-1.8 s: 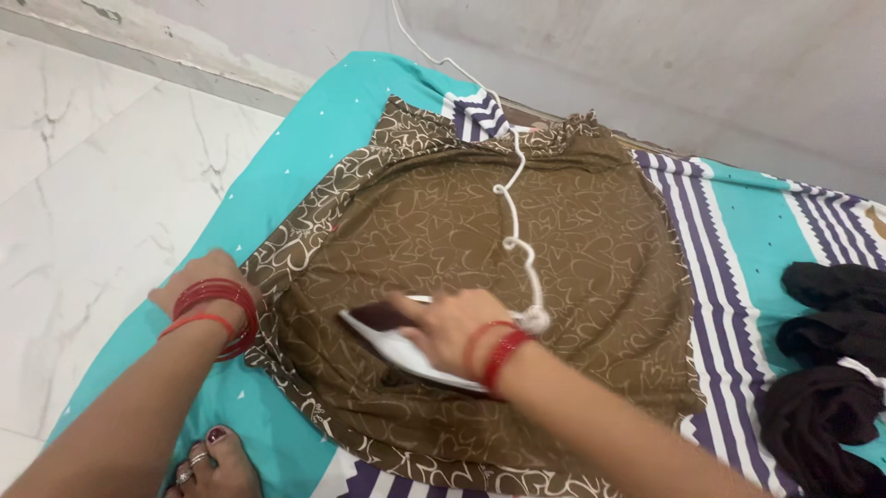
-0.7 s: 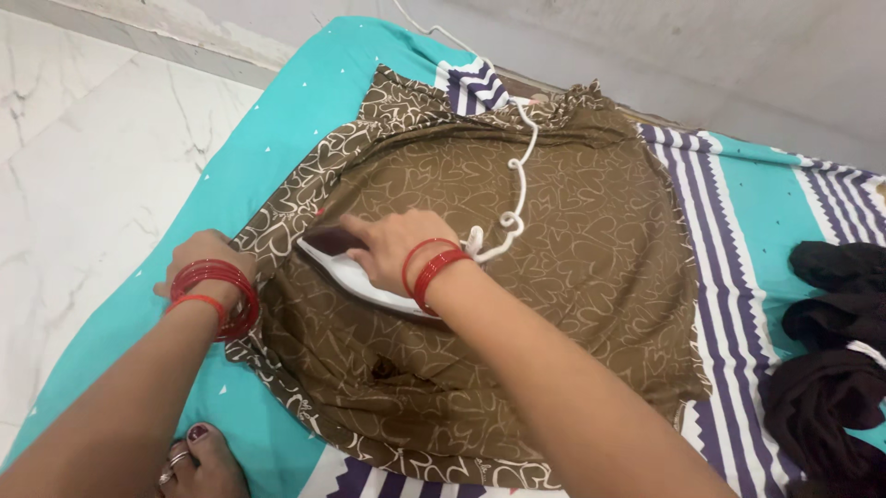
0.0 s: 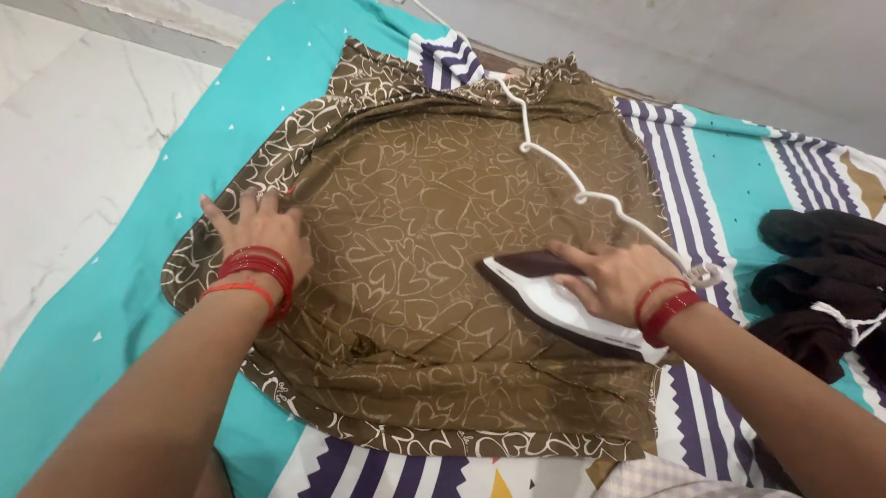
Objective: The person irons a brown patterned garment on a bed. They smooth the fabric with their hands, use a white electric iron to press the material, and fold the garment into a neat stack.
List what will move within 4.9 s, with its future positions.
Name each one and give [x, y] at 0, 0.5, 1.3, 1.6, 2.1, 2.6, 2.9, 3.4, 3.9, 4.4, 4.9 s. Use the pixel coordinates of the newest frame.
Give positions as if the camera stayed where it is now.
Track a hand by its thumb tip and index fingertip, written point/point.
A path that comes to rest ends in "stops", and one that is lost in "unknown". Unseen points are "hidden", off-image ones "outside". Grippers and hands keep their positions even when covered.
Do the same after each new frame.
white and maroon electric iron: [570, 306] [417, 212] [552, 291] [509, 204] [484, 155] [460, 200] [457, 142] [472, 60] outside outside outside
brown heart-patterned garment: [436, 263] [445, 267] [444, 255] [435, 115] stops
white iron power cord: [551, 156] [520, 135] [536, 148] [513, 124] [496, 75] [513, 120] [512, 80] [563, 136] [469, 85] [467, 97] [465, 124]
left hand: [297, 244]/[295, 222] [275, 250]/[286, 217] [352, 222]/[337, 181] [367, 224]/[353, 180] [368, 228]/[355, 181] [321, 212]/[318, 169] [329, 213]/[323, 163] [337, 219]/[330, 171] [330, 212]/[336, 191] [327, 228]/[325, 189] [328, 223]/[322, 170]
right hand: [556, 281]/[549, 240] [401, 176]/[405, 151] [542, 270]/[538, 234] [493, 177]/[500, 149] [468, 118]/[478, 100] [445, 183]/[446, 155] [440, 116]/[450, 88] [473, 32]/[484, 17] outside [316, 16]/outside [465, 126]/[468, 125]

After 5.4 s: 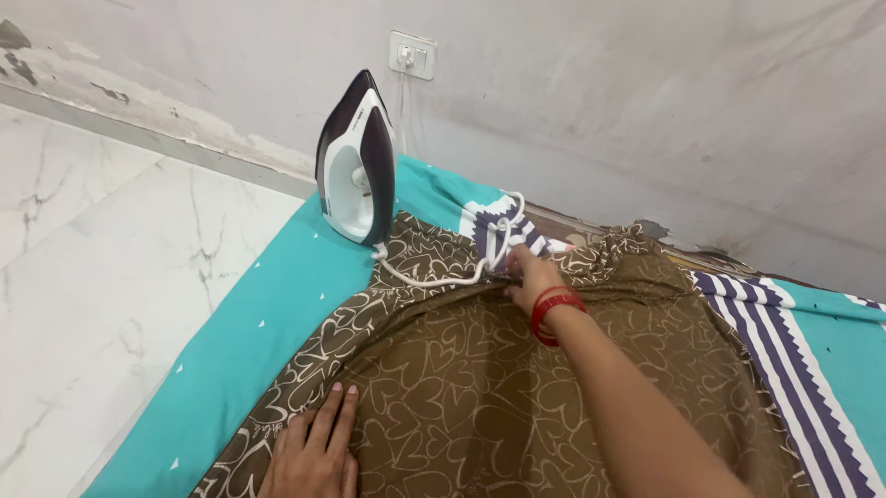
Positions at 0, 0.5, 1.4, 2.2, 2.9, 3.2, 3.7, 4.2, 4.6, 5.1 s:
brown heart-patterned garment: [505, 380] [506, 401] [537, 441] [555, 465] [519, 450] [521, 436] [571, 408] [529, 405] [560, 451] [557, 482]
white iron power cord: [494, 253] [482, 270] stops
left hand: [343, 458]/[353, 392] [343, 427]/[339, 378] [277, 400]/[316, 365] [283, 400]/[317, 365] outside outside [485, 451]/[508, 423] [429, 441]/[436, 412] [408, 441]/[431, 396] [366, 432]/[395, 401]
right hand: [506, 293]/[509, 272] [572, 322]/[571, 307] [792, 431]/[790, 407] outside outside [797, 479]/[810, 466] [729, 338]/[734, 345] [651, 364]/[658, 366] [563, 465]/[575, 444] [685, 488]/[663, 435]

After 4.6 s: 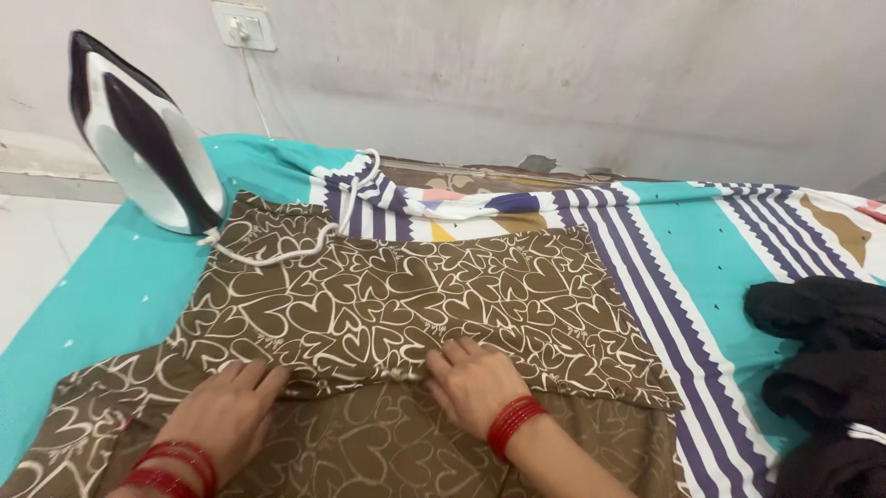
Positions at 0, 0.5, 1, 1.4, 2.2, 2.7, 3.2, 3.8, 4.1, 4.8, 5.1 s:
brown heart-patterned garment: [395, 373] [388, 391] [389, 395] [390, 401] [379, 400] [386, 406] [386, 397] [390, 364] [386, 351] [412, 355] [385, 352]
left hand: [271, 411]/[290, 362] [224, 416]/[252, 377] [197, 415]/[228, 362] [161, 450]/[184, 397] [262, 434]/[289, 402] [245, 442]/[285, 410] [287, 383]/[274, 381] [199, 334]/[174, 288] [364, 316]/[366, 270] [349, 311]/[344, 262] [326, 341]/[319, 293]
right hand: [427, 386]/[437, 365] [541, 373]/[519, 334] [642, 408]/[615, 374] [576, 379]/[554, 361] [491, 392]/[466, 367] [585, 415]/[541, 371] [583, 386]/[558, 356] [544, 294]/[561, 258] [409, 286]/[418, 244] [577, 272]/[595, 245] [404, 341]/[410, 293]

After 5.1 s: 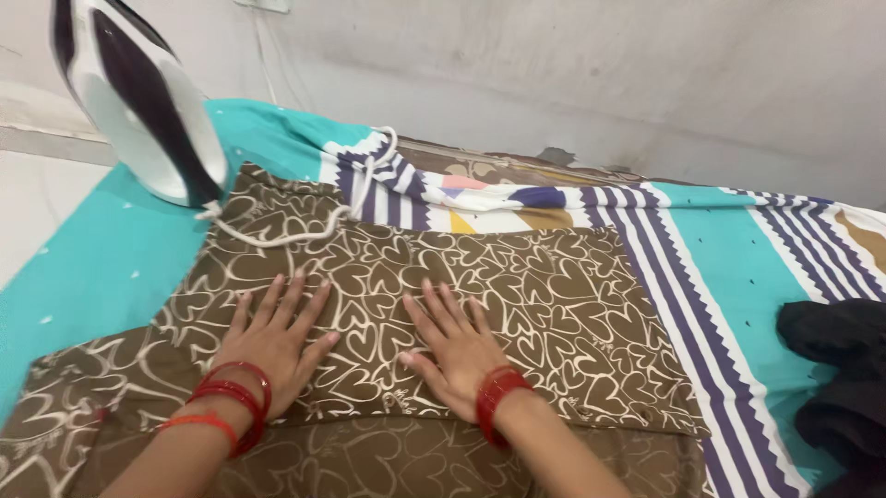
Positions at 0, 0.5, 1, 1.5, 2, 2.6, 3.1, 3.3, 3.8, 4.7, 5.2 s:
white and maroon electric iron: [138, 100] [138, 100] [144, 100] [347, 143] [305, 304] [353, 333] [295, 343] [216, 315] [380, 358] [248, 267] [511, 292]
white iron power cord: [350, 212] [350, 212] [350, 212] [378, 198] [407, 184] [411, 194] [409, 196] [395, 195] [425, 207] [416, 187] [460, 185]
left hand: [329, 338]/[324, 284] [182, 382]/[158, 316] [176, 373]/[142, 321] [170, 377]/[138, 323] [161, 380]/[134, 338] [166, 377]/[166, 330] [153, 366]/[125, 356] [155, 365]/[126, 349] [161, 379]/[168, 320] [199, 352]/[186, 294] [208, 344]/[197, 309]
right hand: [414, 345]/[422, 292] [484, 303]/[503, 273] [178, 145]/[208, 136] [392, 131]/[397, 111] [327, 271]/[329, 235] [360, 303]/[355, 263] [306, 315]/[296, 269] [222, 281]/[209, 241] [383, 328]/[372, 290] [246, 236]/[238, 202] [502, 259]/[496, 222]

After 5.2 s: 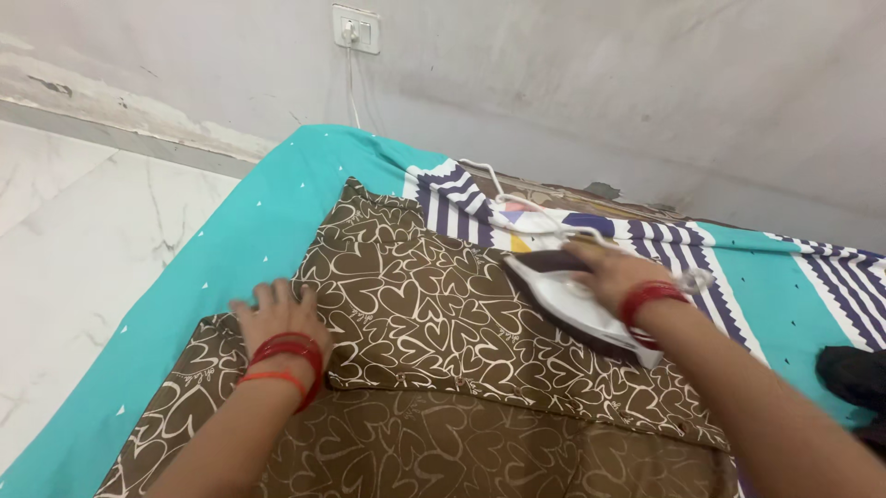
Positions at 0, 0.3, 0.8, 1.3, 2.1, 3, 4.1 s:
white and maroon electric iron: [579, 304] [601, 306] [472, 256] [577, 322] [487, 291] [433, 341] [386, 316]
brown heart-patterned garment: [436, 371] [436, 371] [436, 371] [436, 371] [436, 371] [425, 386] [429, 397]
white iron power cord: [529, 208] [557, 211] [552, 218] [559, 222] [545, 216] [527, 214] [495, 226]
left hand: [313, 323]/[303, 292] [362, 302]/[351, 256] [360, 306]/[349, 265] [360, 307]/[348, 264] [365, 322]/[346, 273] [306, 381]/[302, 369] [263, 382]/[280, 352]
right hand: [568, 276]/[563, 242] [597, 283]/[583, 247] [462, 228]/[459, 202] [567, 292]/[565, 261] [474, 260]/[472, 231] [423, 333]/[411, 304] [366, 342]/[347, 338]

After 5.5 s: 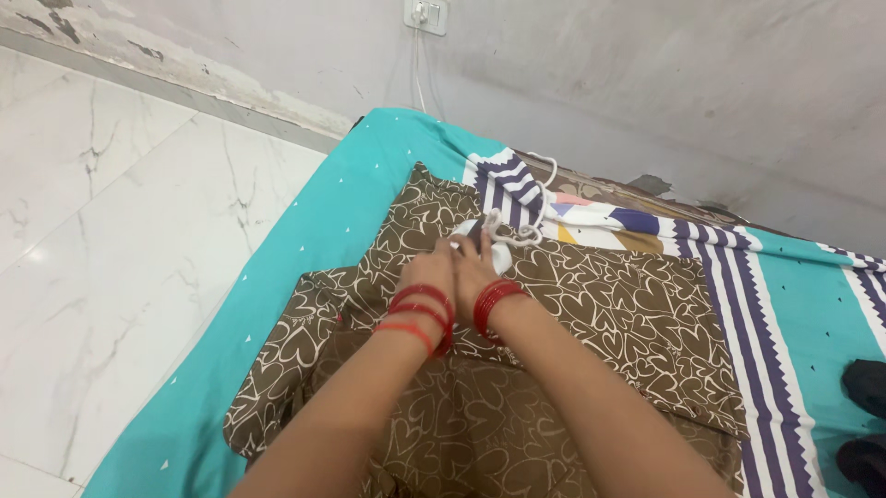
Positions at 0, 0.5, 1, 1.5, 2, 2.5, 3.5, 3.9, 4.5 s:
white and maroon electric iron: [464, 270] [432, 315] [428, 313] [428, 314] [457, 303] [627, 328] [696, 373] [676, 331] [692, 382]
white iron power cord: [541, 205] [535, 208] [531, 215] [531, 215] [546, 197] [585, 214] [629, 229] [620, 221] [634, 231]
left hand: [440, 266]/[440, 249] [418, 312]/[408, 274] [416, 312]/[409, 272] [416, 315]/[410, 273] [409, 312]/[397, 272] [386, 380]/[419, 342] [419, 354]/[422, 341] [458, 345]/[454, 303] [458, 344]/[464, 311]
right hand: [436, 303]/[431, 260] [399, 352]/[402, 282] [406, 343]/[399, 281] [408, 345]/[401, 284] [413, 324]/[437, 288] [599, 342]/[625, 304] [666, 359]/[682, 328] [643, 302]/[672, 289] [678, 365]/[692, 342]

